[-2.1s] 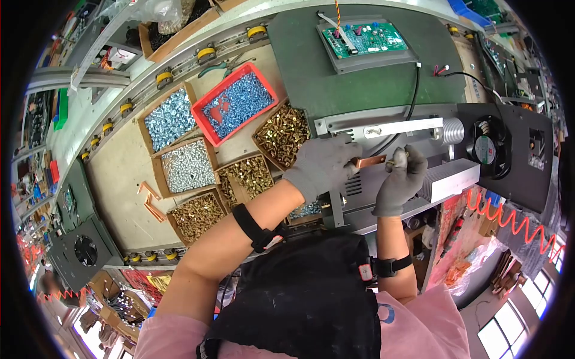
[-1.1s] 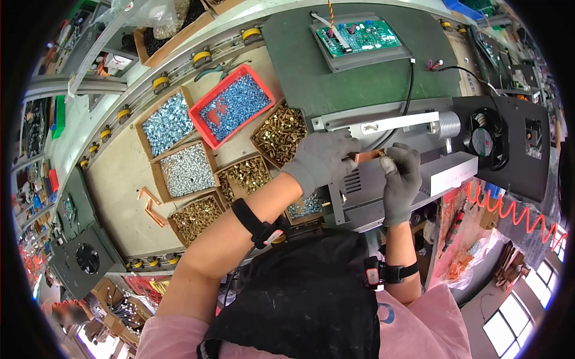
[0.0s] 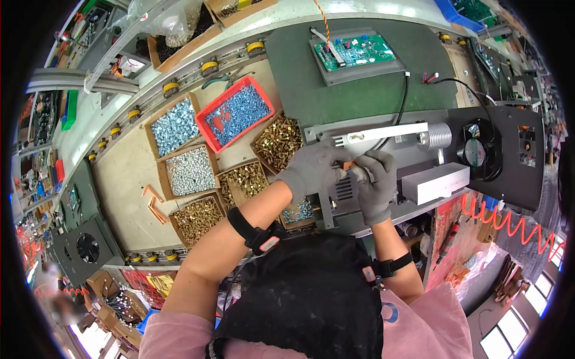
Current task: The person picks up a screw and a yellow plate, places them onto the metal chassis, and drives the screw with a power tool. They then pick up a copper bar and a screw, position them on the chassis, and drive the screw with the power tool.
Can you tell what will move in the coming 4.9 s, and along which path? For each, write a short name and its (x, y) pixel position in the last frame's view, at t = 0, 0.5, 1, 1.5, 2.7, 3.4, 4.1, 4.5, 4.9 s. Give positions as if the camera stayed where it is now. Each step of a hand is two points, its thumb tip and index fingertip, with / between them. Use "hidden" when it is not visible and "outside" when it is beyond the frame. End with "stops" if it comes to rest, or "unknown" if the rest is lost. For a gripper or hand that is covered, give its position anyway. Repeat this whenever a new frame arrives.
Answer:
copper bar: (348, 166) (352, 143) (357, 137) (356, 135) (357, 137) (351, 137) (344, 138) stops
left hand: (338, 173)/(342, 159) (348, 147)/(330, 146) (352, 138)/(335, 138) (349, 134)/(333, 132) (354, 138)/(333, 134) (349, 136)/(338, 129) (303, 198)/(296, 184) (303, 213)/(295, 205) (296, 203)/(297, 200)
right hand: (352, 167)/(363, 158) (384, 124)/(377, 146) (385, 128)/(377, 136) (386, 135)/(372, 150) (368, 153)/(366, 147) (361, 134)/(365, 123) (516, 172)/(504, 155) (483, 242)/(479, 238) (448, 238)/(452, 232)

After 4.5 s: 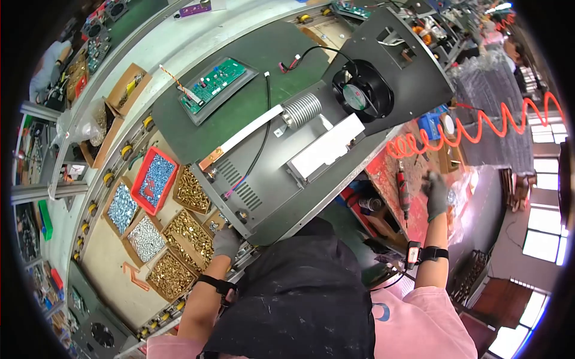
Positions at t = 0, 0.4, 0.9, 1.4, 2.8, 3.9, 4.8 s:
red pneumatic screwdriver: (403, 190) (407, 179) (418, 157) (177, 128) (173, 144) (150, 169) (156, 160)
left hand: (239, 235)/(231, 232) (221, 229)/(223, 225) (194, 240)/(192, 236) (228, 167)/(230, 164) (219, 174)/(223, 160) (210, 171)/(212, 162) (210, 172)/(213, 164)
right hand: (432, 172)/(427, 171) (401, 190)/(404, 182) (438, 150)/(422, 113) (197, 136)/(191, 106) (189, 156)/(177, 147) (170, 175)/(160, 150) (170, 162)/(159, 147)

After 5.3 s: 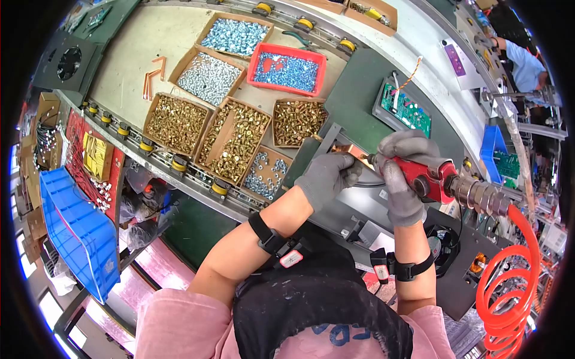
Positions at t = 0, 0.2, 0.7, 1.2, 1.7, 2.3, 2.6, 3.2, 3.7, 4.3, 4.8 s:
red pneumatic screwdriver: (420, 177) (426, 168) (437, 177) (381, 304) (371, 321) stops
gray pneumatic driver with long socket shaft: hidden hidden hidden hidden hidden (547, 97) (551, 124) (425, 186) (420, 188) stops
left hand: (350, 157)/(357, 158) (350, 161)/(359, 160) (320, 158)/(328, 159) (318, 138)/(322, 138) (325, 133)/(330, 134) (274, 108)/(281, 110) (336, 143)/(334, 111) (369, 155)/(359, 129) (367, 154)/(358, 131) (366, 154)/(356, 133) (356, 170)/(361, 135)
right hand: (383, 164)/(398, 150) (395, 153)/(410, 141) (404, 159)/(420, 142) (367, 301)/(379, 300) (390, 314)/(396, 305) unknown

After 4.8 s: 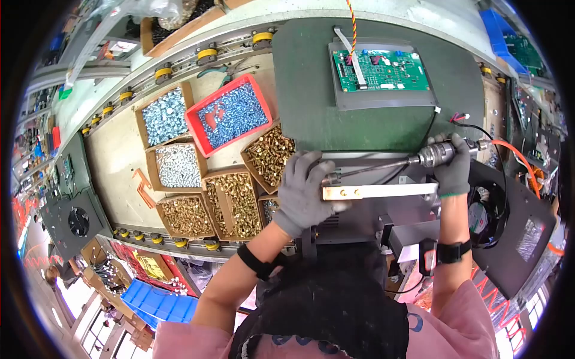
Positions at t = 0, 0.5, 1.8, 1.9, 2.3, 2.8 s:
copper bar: (341, 193) (341, 193) (246, 196) (246, 191) (485, 96) (488, 87)
dark metal chassis with fan: (418, 211) (404, 211) (378, 220) (384, 225) (415, 218) (429, 215)
gray pneumatic driver with long socket shaft: (438, 153) (515, 153) hidden hidden hidden hidden
left hand: (348, 201)/(330, 165) (284, 196)/(278, 175) (244, 232)/(226, 216) (234, 224)/(219, 212) (427, 76)/(426, 29) (406, 76)/(411, 56)
right hand: (453, 135)/(445, 136) (548, 140)/(543, 127) (503, 295)/(512, 269) (498, 310)/(507, 288) (450, 341)/(463, 325) outside/(462, 355)

